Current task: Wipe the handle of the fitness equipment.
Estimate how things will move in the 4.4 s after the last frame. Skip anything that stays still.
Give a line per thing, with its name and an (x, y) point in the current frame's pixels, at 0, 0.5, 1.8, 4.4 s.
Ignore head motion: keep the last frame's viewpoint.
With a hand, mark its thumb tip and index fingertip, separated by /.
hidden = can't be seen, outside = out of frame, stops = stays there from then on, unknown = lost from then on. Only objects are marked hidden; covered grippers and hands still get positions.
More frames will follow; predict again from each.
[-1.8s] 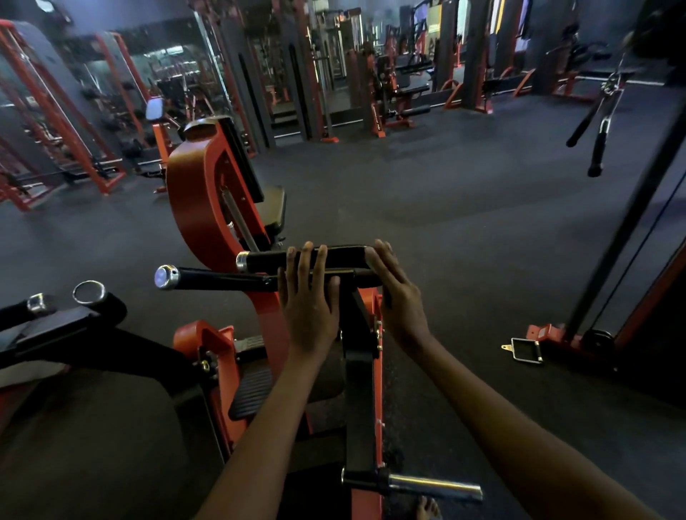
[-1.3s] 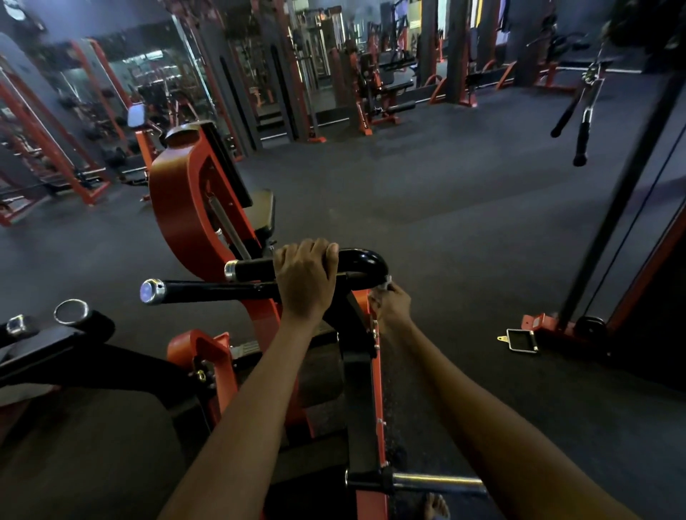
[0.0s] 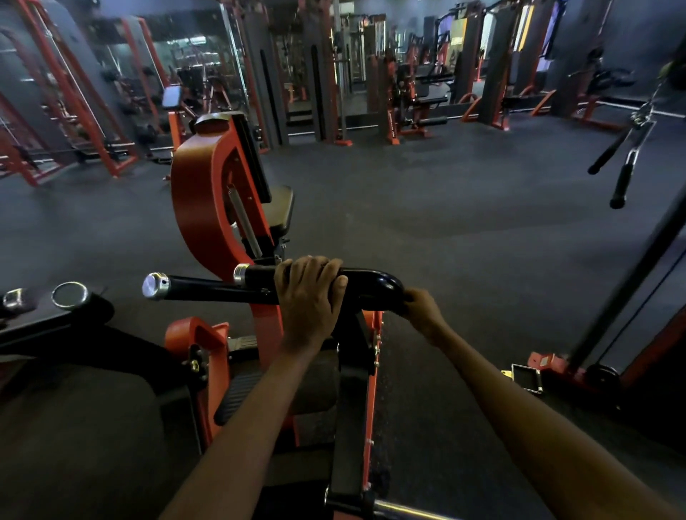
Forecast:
right hand: (394, 304)/(387, 296) (397, 294)/(384, 281) (407, 311)/(398, 307) (363, 328)/(355, 326)

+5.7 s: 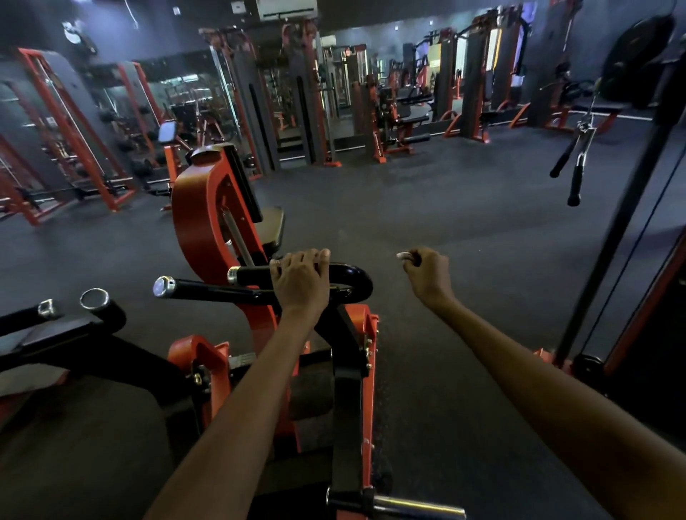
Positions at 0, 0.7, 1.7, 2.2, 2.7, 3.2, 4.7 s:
small black cleaning brush with white head: (407, 256) (515, 265) (441, 231) (365, 209) (295, 208) (232, 201) (219, 217)
left hand: (323, 250)/(316, 257) (473, 273)/(451, 268) (421, 236)/(407, 239) (357, 224)/(344, 229) (275, 203)/(258, 208) (208, 182)/(192, 180) (207, 183)/(192, 177)
right hand: (406, 258)/(404, 259) (519, 262)/(521, 266) (438, 225)/(440, 229) (366, 207)/(368, 210) (293, 209)/(297, 209) (230, 203)/(227, 204) (223, 221)/(212, 219)

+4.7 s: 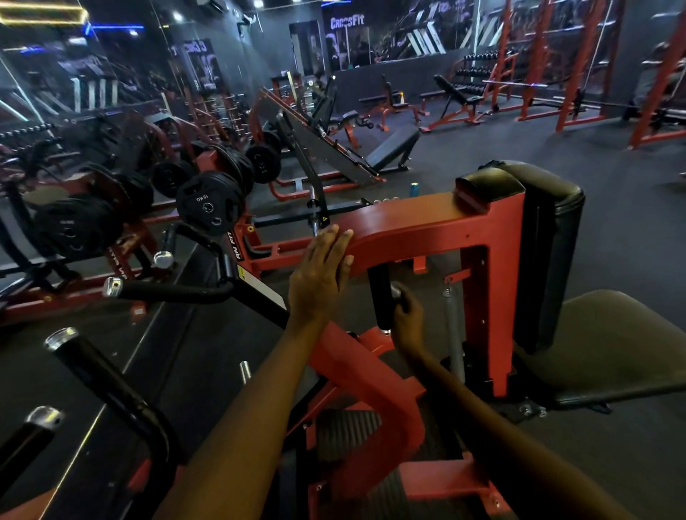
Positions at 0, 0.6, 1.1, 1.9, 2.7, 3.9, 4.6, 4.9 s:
small black cleaning brush with white head: (398, 295) (398, 289) (392, 273) (389, 275) (368, 278) (404, 278) (379, 327) (379, 325)
left hand: (347, 252)/(345, 227) (346, 279)/(348, 246) (341, 279)/(336, 242) (335, 277)/(327, 240) (336, 280)/(326, 244) (332, 276)/(320, 241) (331, 280)/(321, 245) (331, 282)/(320, 248)
right hand: (393, 304)/(383, 290) (394, 288)/(382, 283) (383, 277)/(385, 262) (387, 280)/(387, 266) (365, 287)/(361, 280) (404, 280)/(400, 265) (385, 328)/(380, 320) (381, 336)/(380, 327)

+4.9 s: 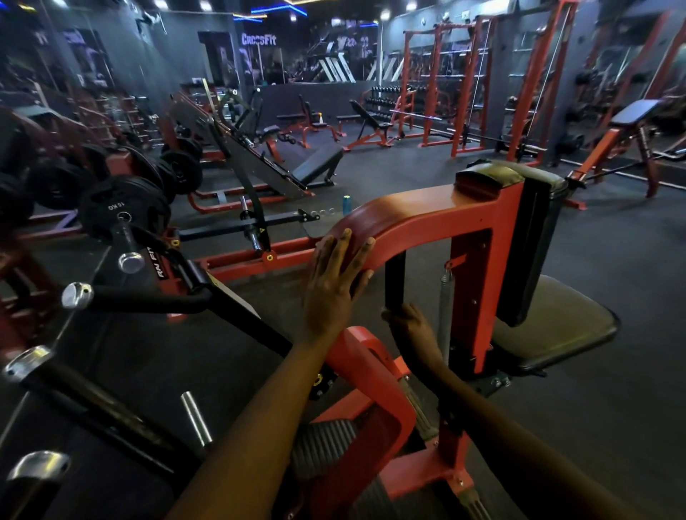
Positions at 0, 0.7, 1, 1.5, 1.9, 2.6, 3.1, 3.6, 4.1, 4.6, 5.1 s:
small black cleaning brush with white head: (390, 314) (399, 300) (403, 294) (408, 285) (411, 294) hidden hidden (413, 255) (399, 276) (385, 296) (397, 315)
right hand: (394, 324)/(392, 315) (406, 262)/(397, 258) (405, 251)/(402, 250) (404, 299)/(395, 288) (407, 287)/(403, 281) (409, 246)/(405, 233) (403, 250)/(394, 245) (415, 255)/(411, 247) (384, 283)/(378, 277) (388, 309)/(392, 312) (413, 317)/(410, 320)

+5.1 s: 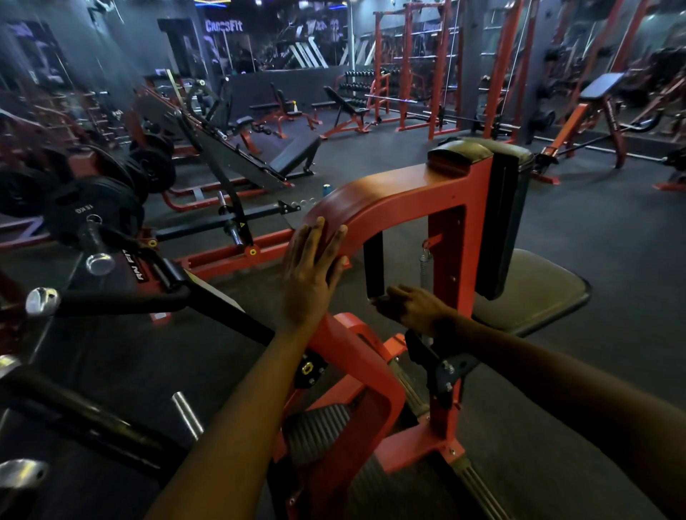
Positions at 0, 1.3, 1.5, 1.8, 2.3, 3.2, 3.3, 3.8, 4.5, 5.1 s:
small black cleaning brush with white head: (379, 300) (389, 284) (391, 281) (385, 267) (386, 296) (438, 298) (485, 303) outside outside outside
left hand: (343, 254)/(336, 219) (340, 257)/(333, 223) (340, 259)/(335, 226) (341, 257)/(334, 222) (341, 259)/(335, 225) (368, 273)/(369, 240) (414, 290)/(419, 260) outside outside outside
right hand: (395, 301)/(392, 304) (382, 240)/(375, 235) (386, 282)/(380, 283) (386, 277)/(383, 265) (385, 300)/(377, 295) (453, 315)/(453, 310) (491, 321)/(494, 316) outside outside outside

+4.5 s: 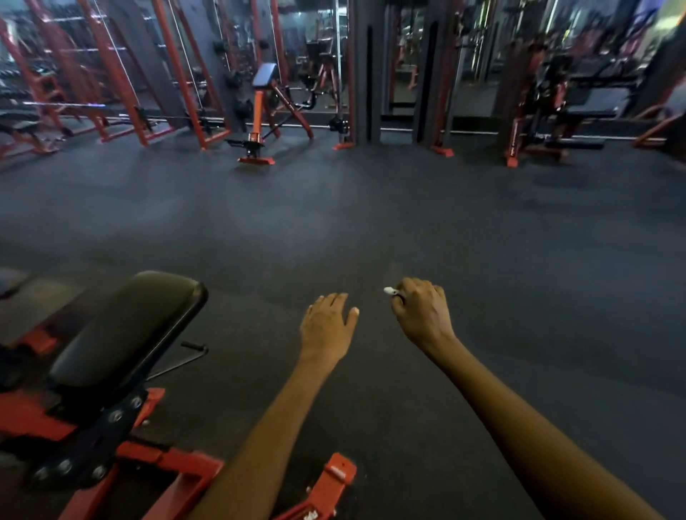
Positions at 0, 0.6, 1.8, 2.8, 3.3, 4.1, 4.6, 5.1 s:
small black cleaning brush with white head: (393, 292) (365, 208) (199, 157) (17, 182) outside outside outside hidden
left hand: (353, 305)/(342, 288) (344, 217)/(332, 212) (196, 166)/(182, 168) (25, 188)/(8, 194) outside outside outside outside
right hand: (400, 294)/(403, 301) (368, 206)/(369, 207) (200, 155)/(200, 157) (16, 178)/(8, 180) outside outside outside unknown

